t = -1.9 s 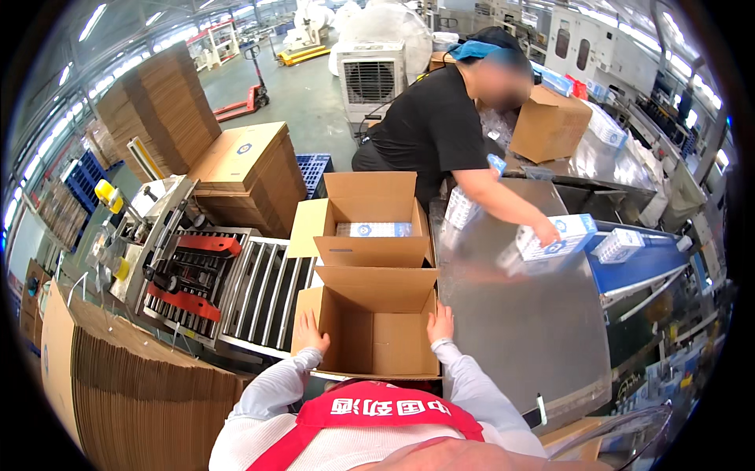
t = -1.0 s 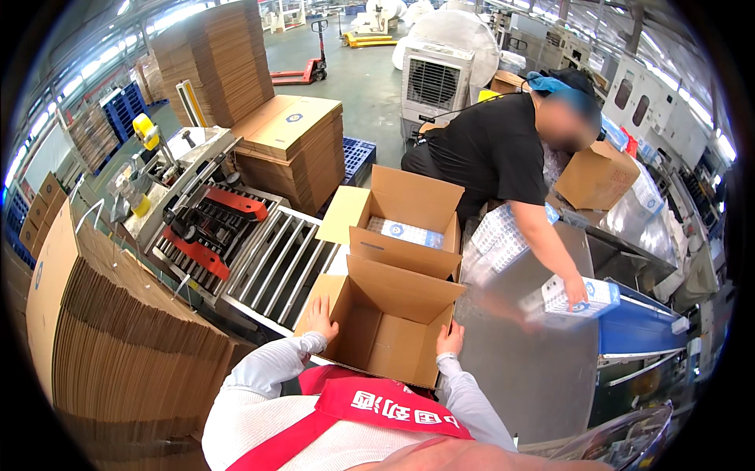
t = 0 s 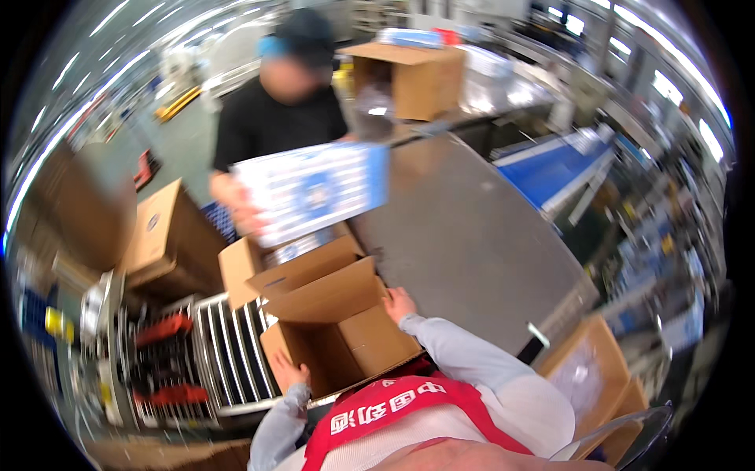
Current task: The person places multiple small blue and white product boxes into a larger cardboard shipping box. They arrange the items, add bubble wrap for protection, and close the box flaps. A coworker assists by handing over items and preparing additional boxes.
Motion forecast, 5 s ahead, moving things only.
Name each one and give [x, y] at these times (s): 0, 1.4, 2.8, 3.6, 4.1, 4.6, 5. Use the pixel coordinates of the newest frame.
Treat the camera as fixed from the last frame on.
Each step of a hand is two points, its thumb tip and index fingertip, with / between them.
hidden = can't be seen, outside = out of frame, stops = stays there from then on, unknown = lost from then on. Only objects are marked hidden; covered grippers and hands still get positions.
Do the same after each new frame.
cardboard shipping box: [336, 332] [333, 334] [330, 337] [335, 353] stops
blue and white product pack: hidden [568, 157] [568, 157] [497, 185] [465, 221] [468, 214] [498, 173]
blue and white product pack: hidden [571, 151] [571, 151] [571, 151] [571, 151] [571, 151] [499, 178]
left hand: [302, 367]/[276, 350] [292, 365]/[269, 347] [293, 364]/[268, 349] [374, 354]/[371, 338] [436, 289]/[430, 256] [442, 256]/[423, 220] [420, 281]/[395, 239]
right hand: [385, 298]/[389, 292] [381, 303]/[389, 300] [379, 303]/[386, 300] [460, 196]/[462, 193] [436, 255]/[433, 235] [456, 201]/[453, 202] [486, 198]/[472, 166]

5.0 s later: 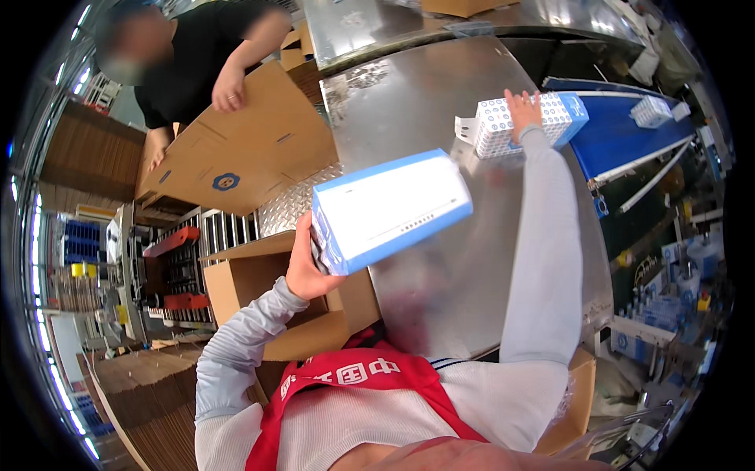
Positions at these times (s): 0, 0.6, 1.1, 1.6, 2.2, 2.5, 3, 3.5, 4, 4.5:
blue and white product pack: [389, 210] [270, 317] [298, 330] [313, 327] [333, 324] [301, 322] stops
blue and white product pack: [527, 122] [298, 222] [157, 328] [274, 301] [327, 296] [313, 296] stops
blue and white product pack: [650, 112] [650, 112] [650, 112] [650, 112] [650, 112] [529, 125] [434, 289] [491, 325] [437, 363] [222, 308]
left hand: [348, 267]/[322, 208] [276, 330]/[267, 295] [299, 333]/[304, 318] [324, 331]/[326, 318] [319, 321]/[307, 284] [326, 297]/[323, 290] [419, 229]/[404, 184] [443, 292]/[482, 260] [384, 300]/[380, 265] [261, 312]/[249, 289]
right hand: [513, 136]/[500, 89] [368, 192]/[375, 167] [239, 331]/[209, 279] [313, 307]/[285, 285] [346, 273]/[335, 262] [470, 126]/[471, 113] [478, 316]/[493, 304] [532, 384]/[554, 394] [475, 387]/[495, 375] [513, 406]/[529, 396]

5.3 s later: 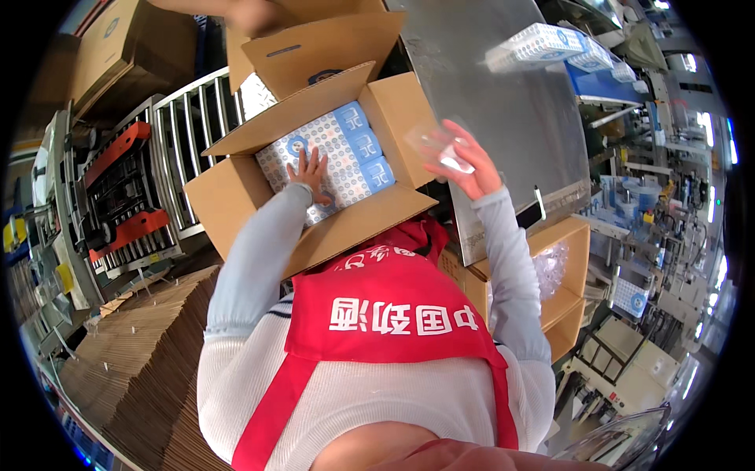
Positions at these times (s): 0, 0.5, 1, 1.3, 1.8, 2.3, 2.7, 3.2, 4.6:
blue and white product pack: [543, 45] [543, 45] [543, 45] [519, 44] [467, 56] [464, 43] [463, 49] [483, 99] [320, 133]
blue and white product pack: [590, 55] [590, 55] [590, 55] [590, 55] [590, 55] [549, 60] [533, 64] [530, 109] [347, 194]
blue and white product pack: [623, 73] [623, 73] [623, 73] [623, 73] [623, 73] [623, 73] [564, 43] [553, 132] [371, 238]
small clear plastic packet: [441, 150] [342, 171] hidden hidden hidden hidden hidden hidden hidden
left hand: [329, 204]/[324, 156] [321, 224]/[316, 173] [315, 184]/[309, 164] [436, 131]/[443, 122] [487, 72]/[489, 41] [491, 71]/[491, 43] [496, 68]/[491, 37] [499, 139]/[495, 86] [304, 120]/[308, 84]
right hand: [462, 144]/[446, 125] [387, 178]/[379, 175] [473, 111]/[472, 102] [526, 24]/[533, 22] [519, 23]/[527, 12] [518, 53]/[526, 36] [546, 23]/[550, 25] [540, 153]/[554, 141] [472, 229]/[465, 224]

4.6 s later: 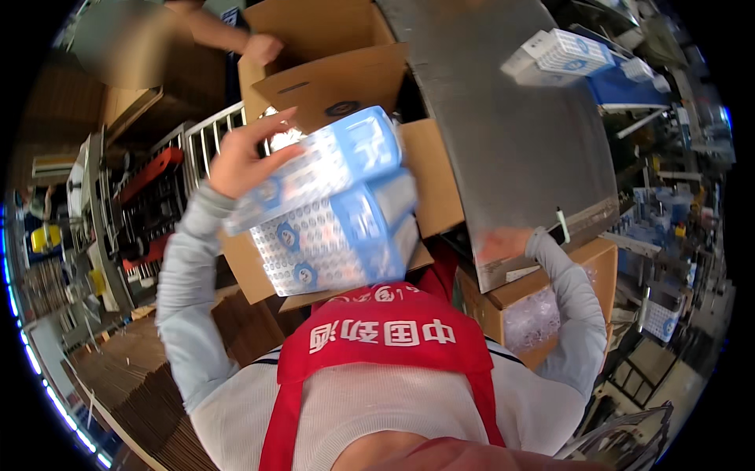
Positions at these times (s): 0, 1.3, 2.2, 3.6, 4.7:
cardboard shipping box: [348, 218] [318, 200] [262, 179] [152, 190] [114, 278]
blue and white product pack: [330, 224] [324, 203] hidden hidden hidden
blue and white product pack: [342, 265] [330, 241] hidden hidden hidden
flattened cardboard box: hidden [113, 419] [113, 419] [113, 419] [151, 459]
left hand: [293, 157]/[298, 123] [313, 271]/[312, 226] [217, 163]/[191, 151] [192, 185]/[172, 177] [122, 408]/[110, 406]
right hand: [479, 254]/[476, 249] [333, 197]/[342, 156] [316, 168]/[321, 167] [255, 221]/[253, 215] [394, 193]/[386, 189]

